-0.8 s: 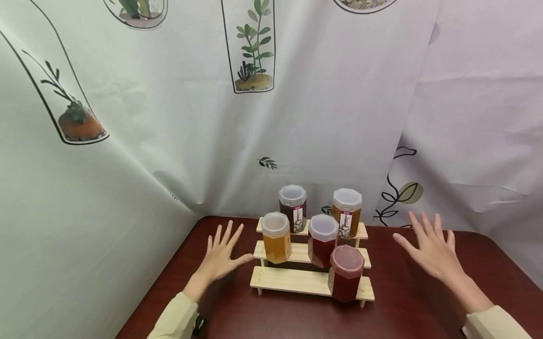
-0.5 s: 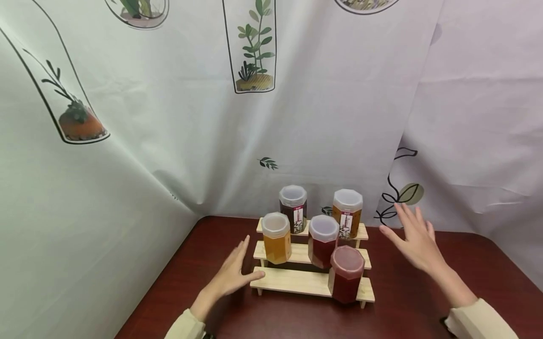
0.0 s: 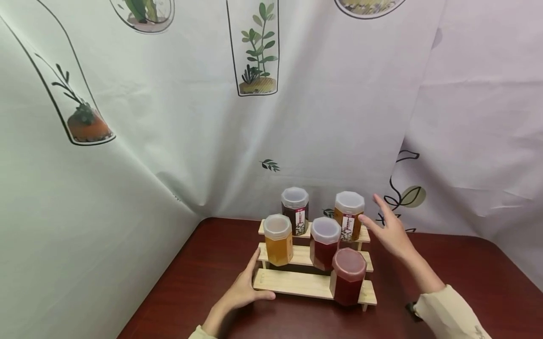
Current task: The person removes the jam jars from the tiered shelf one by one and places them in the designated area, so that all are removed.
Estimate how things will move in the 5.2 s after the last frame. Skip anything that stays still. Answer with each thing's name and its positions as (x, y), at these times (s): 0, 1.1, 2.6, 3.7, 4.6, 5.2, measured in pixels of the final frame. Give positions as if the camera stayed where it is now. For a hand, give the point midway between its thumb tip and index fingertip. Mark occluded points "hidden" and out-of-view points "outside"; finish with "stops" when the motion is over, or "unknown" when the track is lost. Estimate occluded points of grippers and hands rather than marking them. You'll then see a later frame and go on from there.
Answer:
amber jam jar with label: (349, 215) (348, 216) (394, 227) (390, 244) (388, 244) (385, 244)
right hand: (368, 205) (352, 204) (401, 217) (395, 236) (390, 235) (397, 217)

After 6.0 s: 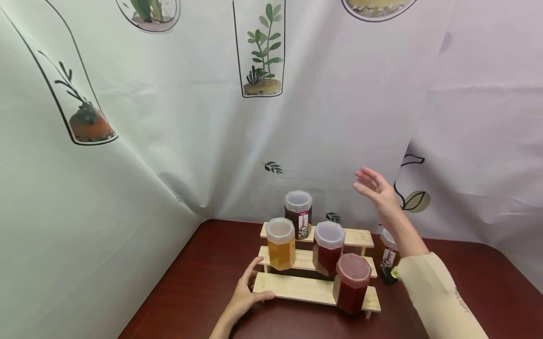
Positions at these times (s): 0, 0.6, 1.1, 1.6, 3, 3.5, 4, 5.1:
dark purple jam jar with label: (298, 214) (298, 214) (298, 214) (298, 213) (303, 194) (337, 172) (410, 190) (435, 249)
right hand: (358, 176) (310, 178) (294, 191) (295, 197) (305, 179) (345, 152) (425, 170) (448, 234)

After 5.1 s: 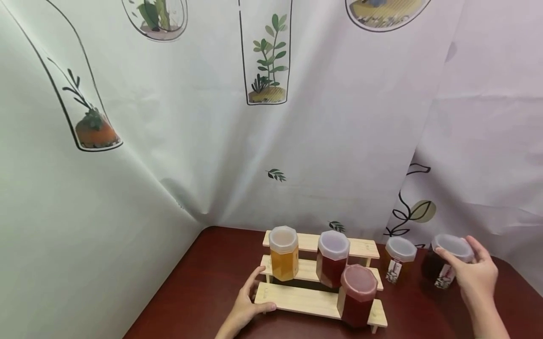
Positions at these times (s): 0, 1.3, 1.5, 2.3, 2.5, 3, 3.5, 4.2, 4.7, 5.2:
red jam jar with white lid: (332, 258) (332, 258) (332, 258) (332, 258) (332, 258) (332, 258) (333, 257) (332, 257) (330, 253) (331, 241)

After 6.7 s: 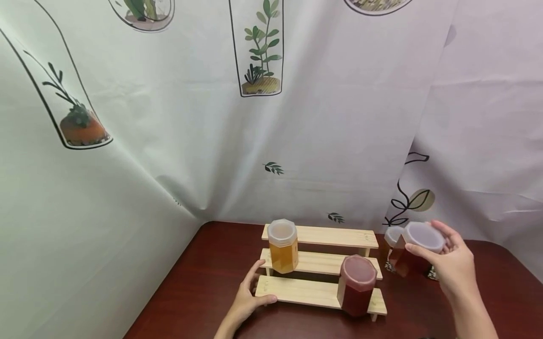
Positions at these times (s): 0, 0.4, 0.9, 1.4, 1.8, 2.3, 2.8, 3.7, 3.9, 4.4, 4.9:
red jam jar with white lid: (417, 250) (414, 266) (406, 272) stops
yellow jam jar: (283, 246) (283, 246) (283, 246) (283, 246) (283, 246) (283, 246) (283, 246) (284, 246) (284, 247) (288, 236) (314, 223)
right hand: (419, 236) (412, 252) (407, 261) (410, 259) (412, 242) (368, 225) (298, 235) (278, 239) (278, 241) (284, 229) (312, 213)

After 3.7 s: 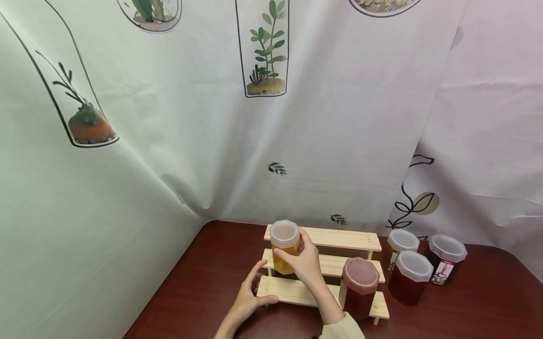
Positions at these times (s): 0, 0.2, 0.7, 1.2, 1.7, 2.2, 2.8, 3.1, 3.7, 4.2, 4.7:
yellow jam jar: (286, 247) (286, 247) (290, 237) (317, 224) (379, 225) (440, 247) (476, 261) (464, 270) (459, 291) stops
right hand: (281, 240) (280, 241) (286, 230) (315, 214) (381, 214) (446, 232) (486, 250) (474, 262) (465, 283) (466, 274) (470, 250)

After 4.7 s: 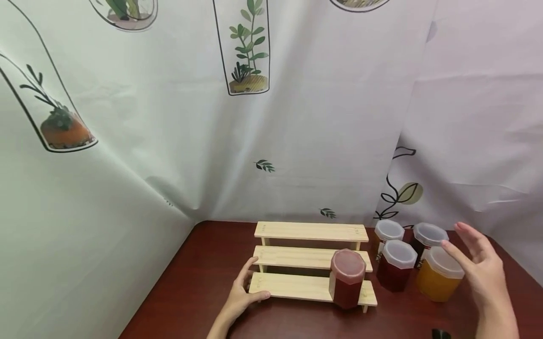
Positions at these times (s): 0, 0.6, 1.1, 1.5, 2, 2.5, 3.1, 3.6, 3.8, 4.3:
red jam jar with pink lid: (347, 279) (347, 279) (347, 278) (347, 279) (347, 280) (348, 280) (382, 281) (416, 291) (423, 296) (427, 297)
right hand: (450, 235) (354, 249) (341, 268) (341, 270) (338, 268) (341, 269) (376, 268) (410, 281) (417, 284) (423, 287)

